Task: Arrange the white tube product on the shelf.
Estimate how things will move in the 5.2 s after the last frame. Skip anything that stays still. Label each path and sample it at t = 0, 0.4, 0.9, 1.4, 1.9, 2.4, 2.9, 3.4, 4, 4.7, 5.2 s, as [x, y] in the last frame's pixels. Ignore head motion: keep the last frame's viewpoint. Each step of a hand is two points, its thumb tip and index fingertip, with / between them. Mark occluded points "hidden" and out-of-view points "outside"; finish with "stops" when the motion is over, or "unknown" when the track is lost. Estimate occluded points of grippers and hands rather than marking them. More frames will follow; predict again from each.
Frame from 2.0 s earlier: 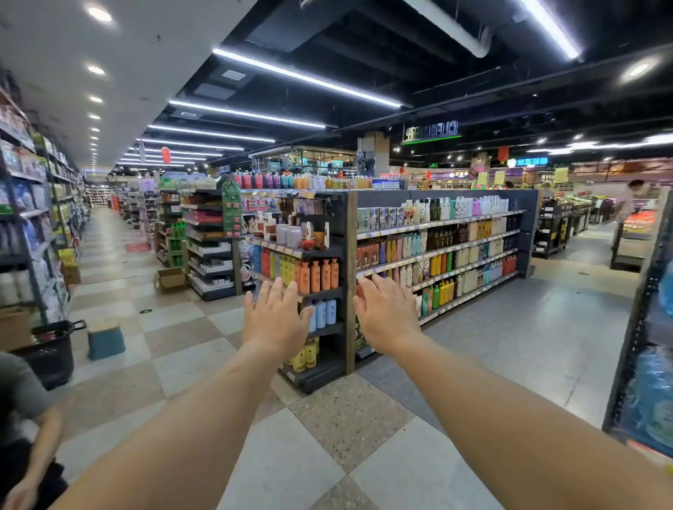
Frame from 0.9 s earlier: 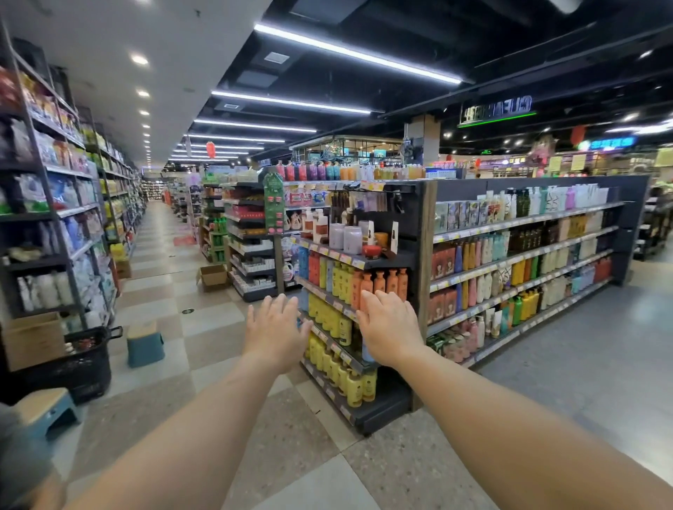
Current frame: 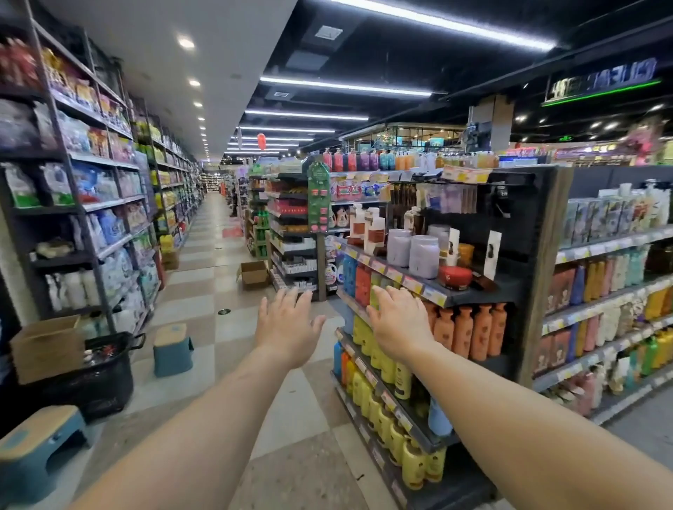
left hand: [321, 309]/[308, 286] [291, 261]/[285, 248] [298, 236]/[293, 228] [305, 230]/[304, 223] [322, 223]/[324, 217] [336, 222]/[339, 216] [343, 225]/[348, 219] [347, 232]/[353, 227] [352, 235]/[359, 230] [345, 232]/[354, 224] [347, 221]/[352, 209]
right hand: [370, 303]/[375, 282] [325, 258]/[332, 247] [319, 239]/[324, 232] [320, 231]/[325, 226] [331, 226]/[337, 223] [344, 222]/[348, 221] [340, 222]/[344, 220] [343, 232]/[349, 226] [352, 232]/[361, 226] [350, 234]/[357, 225] [348, 232]/[355, 230]

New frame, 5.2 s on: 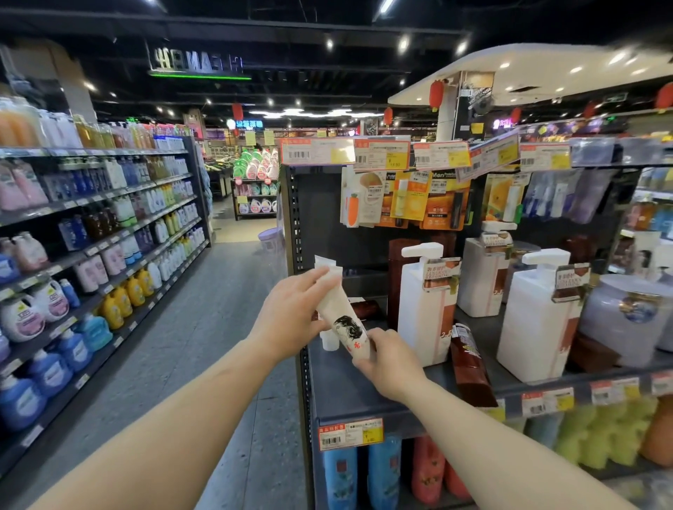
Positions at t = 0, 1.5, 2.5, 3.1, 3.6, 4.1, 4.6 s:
white tube with black print: [343, 318] [335, 318] [319, 314] stops
white tube with black print: [329, 334] [322, 306] [305, 298] stops
brown angular bottle: [361, 310] [361, 310] [311, 318] [296, 294] [273, 287] [257, 311] [378, 327]
left hand: [329, 323]/[338, 276] [334, 341]/[328, 330] [309, 332]/[307, 305] [294, 297]/[294, 279] [276, 267]/[271, 255] [276, 261]/[275, 253] [300, 226]/[304, 241]
right hand: [351, 354]/[360, 334] [327, 360]/[349, 339] [321, 359]/[342, 346] [364, 342]/[369, 310] [334, 281]/[326, 270] [243, 309]/[265, 273] [365, 312]/[383, 285]

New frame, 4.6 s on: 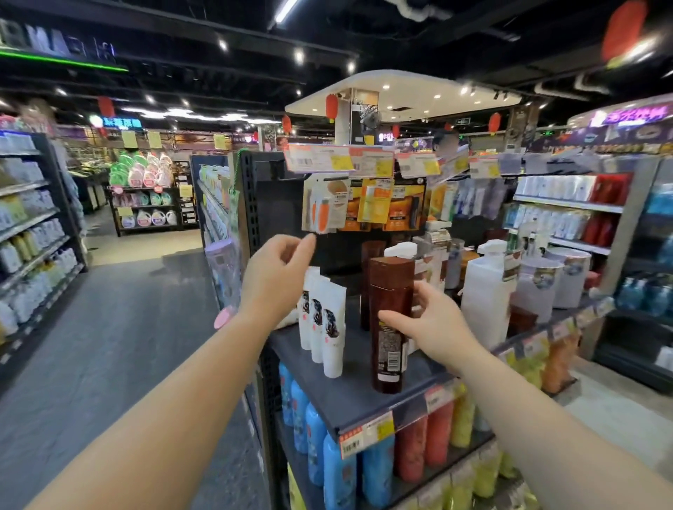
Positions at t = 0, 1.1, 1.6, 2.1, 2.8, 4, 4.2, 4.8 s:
white tube with black print: [288, 319] [289, 312] [281, 301] [267, 295] [291, 298] [288, 292] stops
brown angular bottle: [390, 324] [404, 311] stops
left hand: [310, 235]/[310, 250] [282, 319]/[280, 321] [270, 324]/[272, 326] [286, 327]/[280, 319] [297, 329]/[292, 319] [313, 340]/[305, 331] [312, 337]/[308, 334] [308, 339]/[298, 330]
right hand: [379, 311]/[389, 284] [365, 304]/[359, 290] [347, 276]/[342, 266] [345, 276]/[341, 267] [341, 295]/[352, 279] [326, 367]/[337, 341] [326, 367]/[332, 348] [329, 374]/[339, 352]

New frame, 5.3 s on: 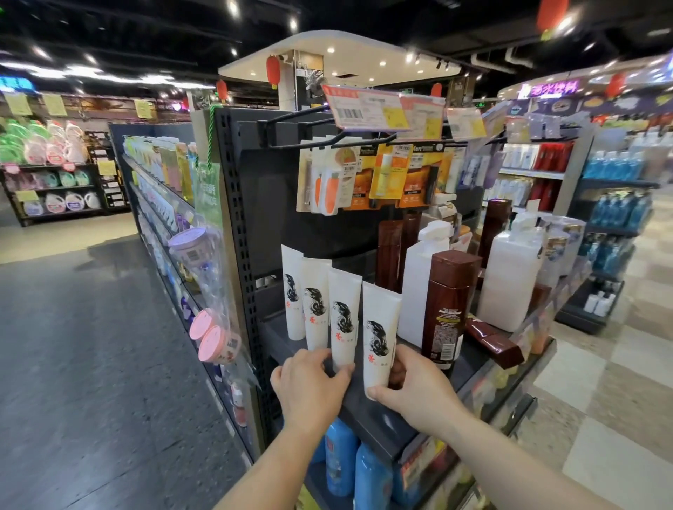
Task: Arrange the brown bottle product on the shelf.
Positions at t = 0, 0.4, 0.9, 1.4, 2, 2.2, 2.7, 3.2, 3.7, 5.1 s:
brown angular bottle: [448, 309] [448, 309] [448, 309] [448, 309] [438, 301] [434, 299] [420, 285] [419, 281] [430, 274] [430, 274]
brown angular bottle: [492, 341] [492, 341] [492, 341] [492, 341] [492, 341] [492, 341] [492, 341] [492, 341] [509, 308] [448, 313]
white pump bottle with brown label: [423, 283] [423, 283] [423, 283] [423, 283] [424, 282] [426, 281] [429, 269] [460, 252] stops
left hand: [349, 357]/[336, 365] [348, 350]/[322, 335] [491, 362]/[477, 350] [471, 350]/[403, 320] [453, 339]/[417, 309] [445, 333]/[411, 306] [430, 319]/[393, 296] [428, 315]/[391, 294] [434, 312]/[381, 295] [454, 334]/[430, 316]
right hand: [365, 392]/[374, 366] [376, 386]/[388, 347] [499, 355]/[509, 343] [450, 303]/[463, 260] [429, 302]/[437, 262] [433, 297]/[440, 256] [428, 284]/[442, 250] [480, 353]/[461, 311] [498, 328]/[482, 293] [429, 333]/[416, 299]

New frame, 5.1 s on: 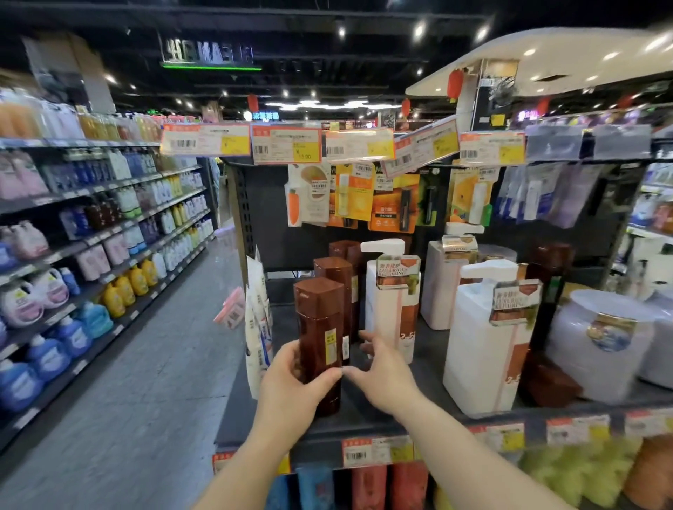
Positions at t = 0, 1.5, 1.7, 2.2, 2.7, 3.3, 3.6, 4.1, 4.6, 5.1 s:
brown angular bottle: [339, 294] [396, 309] [399, 306] [388, 311] [398, 307] [397, 313] [382, 317] [365, 326] [363, 324] [359, 324]
brown angular bottle: [320, 344] [330, 333] [335, 330] [325, 318] [337, 311] [348, 308] [348, 264] stops
left hand: [340, 373]/[318, 343] [349, 380]/[328, 345] [352, 376]/[331, 343] [341, 357]/[319, 328] [353, 350]/[335, 324] [358, 349]/[324, 320] [403, 368]/[379, 337] [375, 374]/[361, 336] [368, 381]/[356, 345] [360, 379]/[352, 348]
right hand: [340, 365]/[357, 329] [379, 348]/[393, 303] [382, 346]/[395, 306] [376, 352]/[386, 319] [383, 350]/[392, 321] [384, 362]/[393, 333] [368, 384]/[382, 356] [353, 389]/[362, 361] [351, 385]/[351, 353] [349, 384]/[347, 352]

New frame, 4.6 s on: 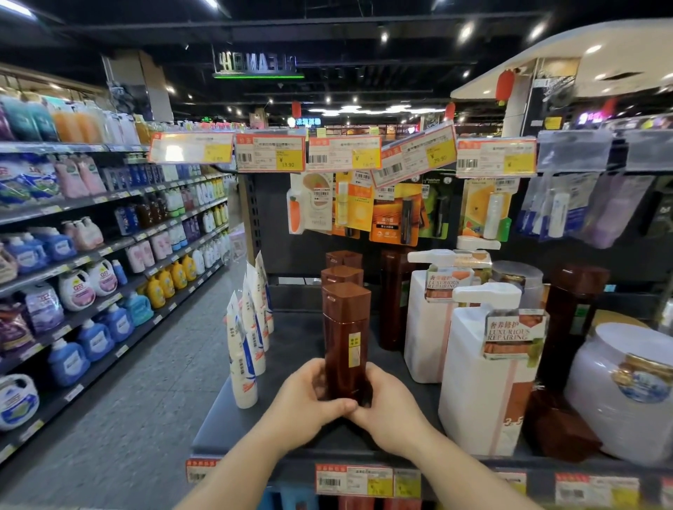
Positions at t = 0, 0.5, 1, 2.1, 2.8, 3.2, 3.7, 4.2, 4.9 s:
white pump bottle with brown label: [433, 318] [433, 318] [433, 318] [433, 318] [433, 318] [433, 318] [433, 318] [444, 316] [501, 266]
white pump bottle with brown label: [490, 371] [490, 371] [490, 371] [490, 371] [489, 374] [488, 373] [513, 361] stops
left hand: [351, 404]/[343, 362] [345, 400]/[341, 365] [351, 401]/[352, 373] [342, 394]/[328, 362] [494, 430]/[434, 354] [501, 421]/[452, 352] [517, 400]/[482, 338] [445, 344]/[413, 304] [446, 340]/[443, 325]
right hand: [333, 405]/[338, 371] [330, 404]/[335, 369] [331, 416]/[335, 374] [349, 417]/[368, 359] [536, 419]/[548, 421] [523, 393]/[537, 374] [549, 317]/[549, 263] [522, 355]/[506, 290] [518, 356]/[513, 297]

